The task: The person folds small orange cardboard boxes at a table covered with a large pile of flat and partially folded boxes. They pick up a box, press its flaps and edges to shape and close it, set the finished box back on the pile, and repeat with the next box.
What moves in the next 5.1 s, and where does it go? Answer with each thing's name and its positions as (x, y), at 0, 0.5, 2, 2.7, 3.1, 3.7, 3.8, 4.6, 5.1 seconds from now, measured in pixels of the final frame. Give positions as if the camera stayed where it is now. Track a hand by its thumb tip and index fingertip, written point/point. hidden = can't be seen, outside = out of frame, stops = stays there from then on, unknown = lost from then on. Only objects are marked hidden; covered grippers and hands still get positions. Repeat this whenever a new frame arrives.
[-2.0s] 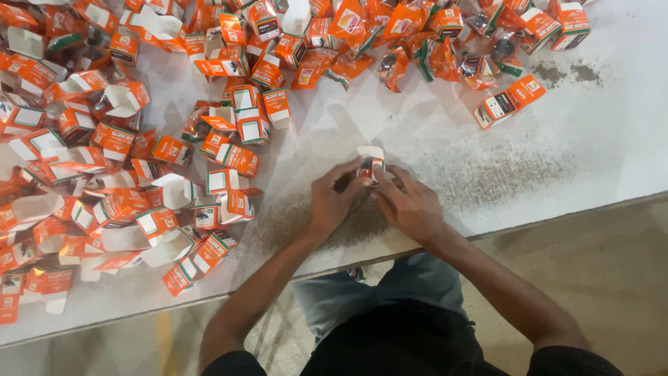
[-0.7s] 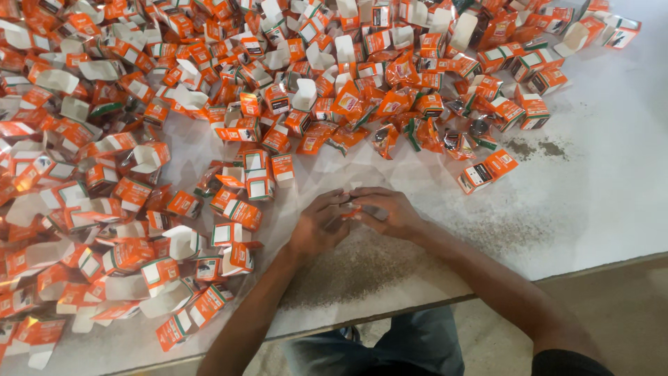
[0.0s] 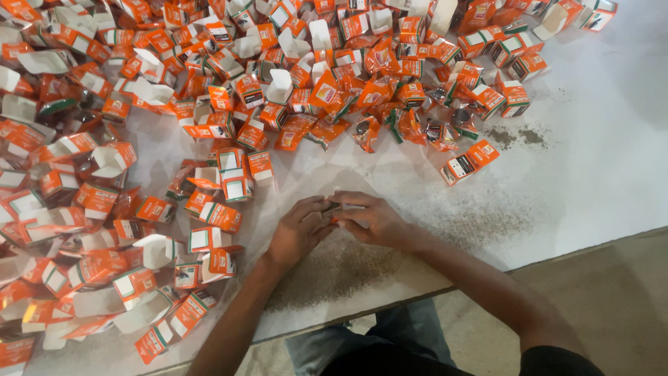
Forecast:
small orange cardboard box: (331, 212) (332, 208) (480, 197) stops
small orange cardboard box: (279, 88) (279, 88) (278, 79) (343, 214) (348, 223) (357, 224) (357, 223) (356, 218) (352, 206)
orange plastic packet with part: (365, 133) (365, 133) (360, 297) (388, 226) (360, 218) (361, 223) (362, 224) (357, 221) (353, 209)
left hand: (334, 228)/(326, 219) (335, 222)/(328, 214) (296, 92)/(292, 86) (354, 232)/(358, 213) (364, 243)/(344, 188) (365, 248)/(357, 199) (367, 244)/(352, 196) (364, 237)/(347, 201) (356, 225)/(337, 198)
right hand: (343, 222)/(336, 215) (348, 216)/(333, 210) (366, 295)/(358, 282) (392, 239)/(392, 207) (353, 230)/(355, 207) (358, 231)/(365, 218) (362, 237)/(366, 214) (355, 249)/(357, 208) (357, 229)/(360, 192)

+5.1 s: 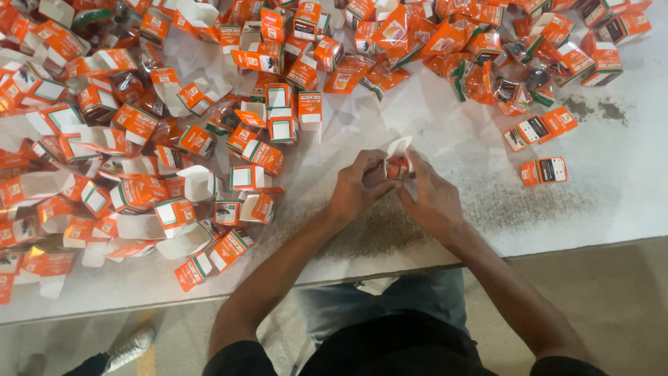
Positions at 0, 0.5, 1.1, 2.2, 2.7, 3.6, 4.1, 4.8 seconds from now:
small orange cardboard box: (397, 164) (385, 157) (382, 166) (383, 171) (447, 115) (462, 108) stops
small orange cardboard box: (310, 110) (310, 110) (310, 110) (310, 110) (310, 110) (373, 170) (378, 174) (393, 179)
orange plastic packet with part: (348, 75) (348, 75) (348, 75) (348, 75) (348, 75) (439, 168) (418, 222) (396, 182)
left hand: (398, 184)/(382, 154) (376, 182)/(382, 154) (377, 187)/(379, 169) (378, 195)/(380, 179) (316, 123)/(329, 108) (382, 191)/(365, 143) (383, 192)/(376, 154) (396, 204)/(392, 165)
right hand: (398, 189)/(409, 150) (392, 180)/(388, 156) (392, 180)/(386, 165) (391, 193)/(389, 180) (413, 144)/(417, 114) (457, 157)/(461, 146) (414, 234)/(421, 202) (398, 212)/(398, 179)

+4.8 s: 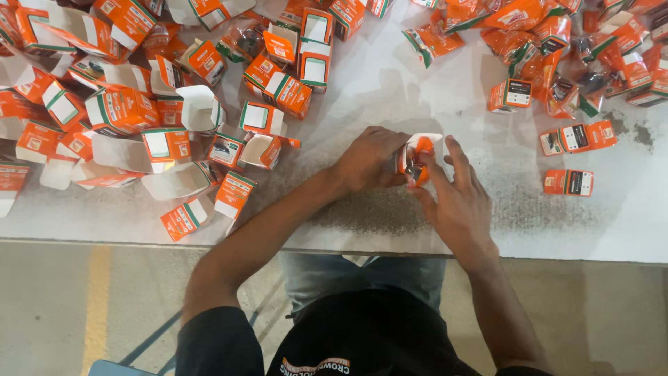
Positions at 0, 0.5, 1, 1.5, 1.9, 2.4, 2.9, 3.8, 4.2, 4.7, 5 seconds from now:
small orange cardboard box: (417, 157) (414, 152) (411, 148) (399, 128) (396, 131) (398, 135) (395, 128) (481, 91) (490, 87) stops
small orange cardboard box: (280, 44) (280, 44) (280, 44) (280, 44) (280, 44) (280, 44) (280, 44) (290, 24) (295, 14) (380, 155) (395, 151)
orange plastic packet with part: (417, 160) (414, 155) (405, 153) hidden hidden hidden hidden hidden hidden hidden hidden
orange plastic packet with part: (433, 42) (433, 42) (433, 42) (433, 42) (433, 42) (433, 42) (433, 42) (433, 42) (443, 32) (442, 224) (459, 185)
left hand: (406, 181)/(415, 139) (406, 176)/(411, 135) (404, 175)/(405, 126) (388, 147)/(394, 118) (383, 149)/(387, 138) (382, 154)/(393, 134) (387, 144)/(392, 130) (321, 76)/(296, 20) (293, 49)/(286, 45) (397, 165)/(384, 152) (397, 181)/(409, 139)
right hand: (412, 192)/(422, 157) (409, 168)/(423, 146) (400, 180)/(406, 147) (393, 149)/(401, 123) (393, 153)/(399, 139) (398, 154)/(401, 130) (400, 144)/(399, 129) (443, 124)/(456, 98) (399, 51)/(405, 13) (440, 243)/(460, 215) (473, 210)/(489, 195)

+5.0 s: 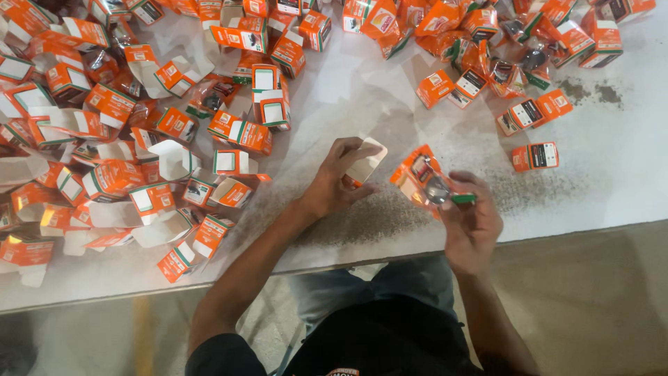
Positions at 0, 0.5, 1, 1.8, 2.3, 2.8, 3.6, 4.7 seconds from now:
small orange cardboard box: (362, 164) (362, 177) (378, 171) (371, 157) (350, 126) (343, 127) (345, 129) (335, 145)
orange plastic packet with part: (429, 183) (371, 167) (377, 173) (372, 161) (351, 129) hidden hidden hidden
left hand: (374, 191)/(375, 150) (373, 202)/(363, 133) (375, 198)/(371, 134) (380, 182)/(368, 120) (362, 143)/(336, 108) (341, 153)/(340, 124) (343, 152)/(345, 134) (322, 159)/(322, 152)
right hand: (446, 204)/(457, 186) (393, 168)/(383, 155) (385, 204)/(376, 171) (370, 185)/(373, 150) (348, 156)/(356, 111) (348, 152)/(345, 121) (349, 155)/(352, 140) (341, 161)/(329, 152)

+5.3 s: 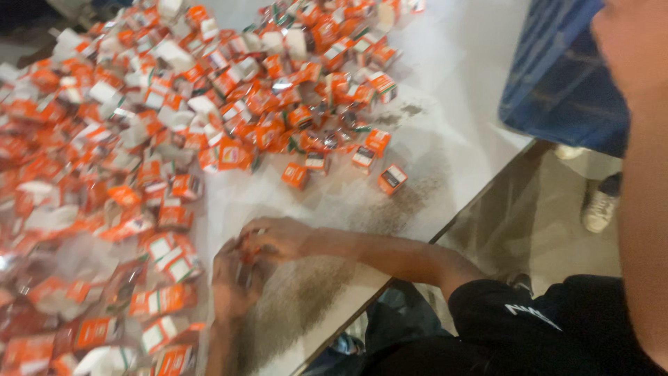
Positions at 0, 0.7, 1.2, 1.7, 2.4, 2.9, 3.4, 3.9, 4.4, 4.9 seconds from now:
small orange cardboard box: (247, 254) (295, 198) stops
small orange cardboard box: hidden hidden (180, 125) (215, 236) (283, 261) (285, 263) (284, 260) (287, 258) (286, 261) (285, 253)
orange plastic packet with part: (309, 137) (312, 132) (258, 228) (259, 283) (286, 258) (282, 264) (282, 262) (286, 262) (285, 269) (288, 262)
left hand: (254, 265)/(243, 248) (253, 248)/(247, 235) (217, 130)/(218, 115) (243, 227)/(227, 230) (303, 274)/(265, 229) (308, 274)/(274, 227) (309, 272)/(270, 228) (307, 277)/(270, 228) (307, 278)/(266, 233) (302, 270)/(266, 237)
right hand: (257, 260)/(247, 251) (296, 127)/(306, 122) (254, 231)/(245, 199) (264, 287)/(243, 271) (295, 262)/(281, 247) (305, 263)/(284, 251) (295, 265)/(286, 244) (303, 289)/(283, 245) (298, 290)/(281, 260) (296, 289)/(286, 255)

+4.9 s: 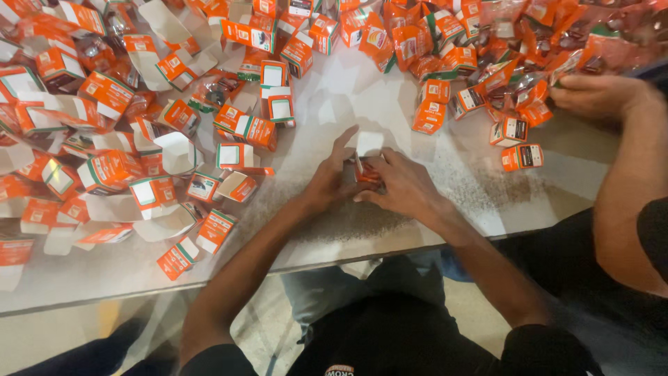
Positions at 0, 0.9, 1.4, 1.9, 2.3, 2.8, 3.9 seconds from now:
small orange cardboard box: (367, 163) (372, 157) (370, 157) (366, 154) (364, 158) (348, 142) (351, 145)
left hand: (371, 188)/(358, 136) (363, 174)/(370, 150) (365, 178)/(367, 152) (356, 176)/(365, 155) (358, 175)/(364, 162) (338, 165)/(345, 147) (340, 162)/(348, 146)
right hand: (358, 200)/(367, 165) (368, 178)/(370, 154) (372, 177)/(376, 160) (371, 176)/(372, 160) (367, 174)/(370, 163) (355, 152)/(350, 133) (351, 162)/(349, 142)

